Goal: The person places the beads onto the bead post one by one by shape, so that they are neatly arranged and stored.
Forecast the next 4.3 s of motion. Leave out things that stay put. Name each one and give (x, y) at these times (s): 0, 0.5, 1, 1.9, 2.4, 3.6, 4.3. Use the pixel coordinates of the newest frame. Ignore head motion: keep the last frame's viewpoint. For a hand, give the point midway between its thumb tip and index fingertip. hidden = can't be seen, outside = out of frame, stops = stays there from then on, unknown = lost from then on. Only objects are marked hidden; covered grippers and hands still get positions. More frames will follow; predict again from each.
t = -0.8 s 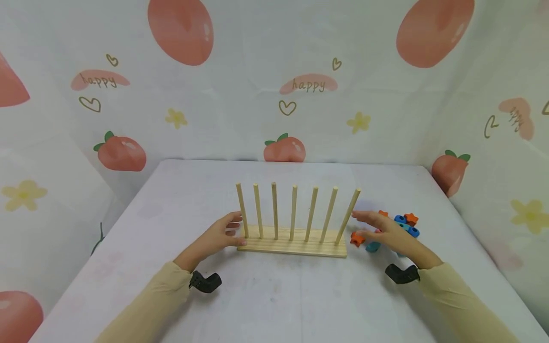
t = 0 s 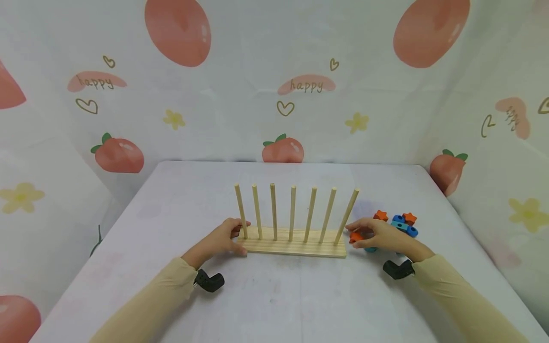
orange star bead: (355, 236) (356, 238) (355, 237) (360, 221) (371, 204) (330, 160) (300, 177)
right hand: (349, 239) (349, 242) (349, 242) (355, 223) (365, 205) (328, 157) (293, 176)

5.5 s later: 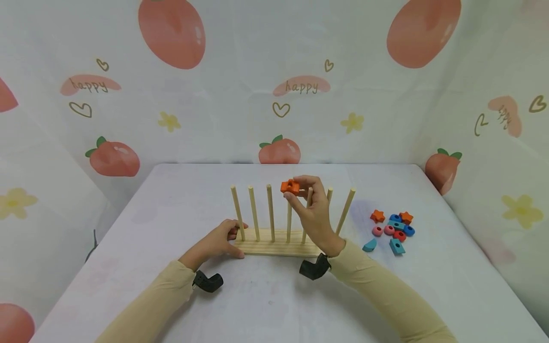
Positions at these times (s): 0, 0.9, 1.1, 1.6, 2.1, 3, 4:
orange star bead: (290, 188) (290, 214) (290, 220) (289, 231) (288, 234) stops
right hand: (287, 187) (285, 215) (285, 221) (285, 232) (285, 236) stops

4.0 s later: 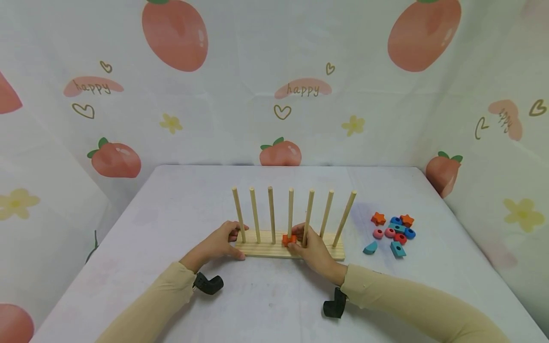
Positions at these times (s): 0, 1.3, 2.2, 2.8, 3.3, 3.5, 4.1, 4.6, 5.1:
right hand: (288, 240) (302, 208) (354, 180) (411, 169) (390, 182) (382, 188) (371, 207) (368, 215) (371, 220)

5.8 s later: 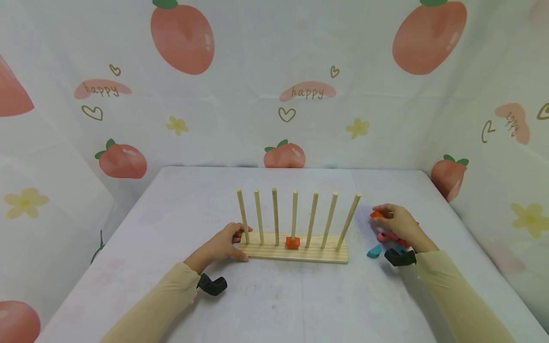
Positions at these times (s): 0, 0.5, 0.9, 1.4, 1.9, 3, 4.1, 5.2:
orange star bead: (377, 215) (373, 211) (372, 208) (373, 199) (377, 186) (359, 176) (301, 183) (296, 194)
right hand: (373, 217) (368, 211) (369, 204) (367, 197) (373, 180) (352, 175) (296, 184) (293, 194)

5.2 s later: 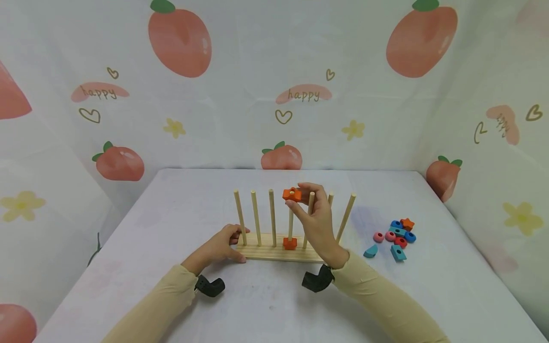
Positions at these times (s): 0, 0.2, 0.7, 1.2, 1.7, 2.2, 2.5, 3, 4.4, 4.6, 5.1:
orange star bead: (292, 194) (292, 200) (291, 218) (290, 230) (290, 234) stops
right hand: (290, 195) (288, 201) (287, 220) (286, 230) (287, 236) (286, 238) (287, 238) (287, 238) (332, 234) (354, 219) (411, 179)

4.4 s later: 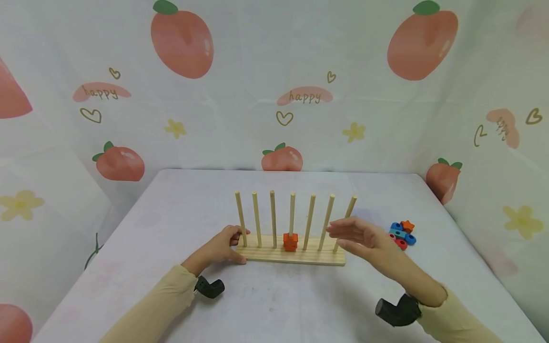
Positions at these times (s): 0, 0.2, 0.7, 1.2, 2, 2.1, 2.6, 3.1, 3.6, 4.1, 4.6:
orange star bead: (407, 226) (407, 226) (407, 226) (407, 226) (407, 226) (407, 226) (409, 226) (408, 225) (409, 225) (410, 212) (396, 195)
right hand: (333, 236) (355, 220) (412, 181) (409, 189) (407, 225) (407, 226) (407, 228) (406, 226) (407, 225) (408, 213) (395, 194)

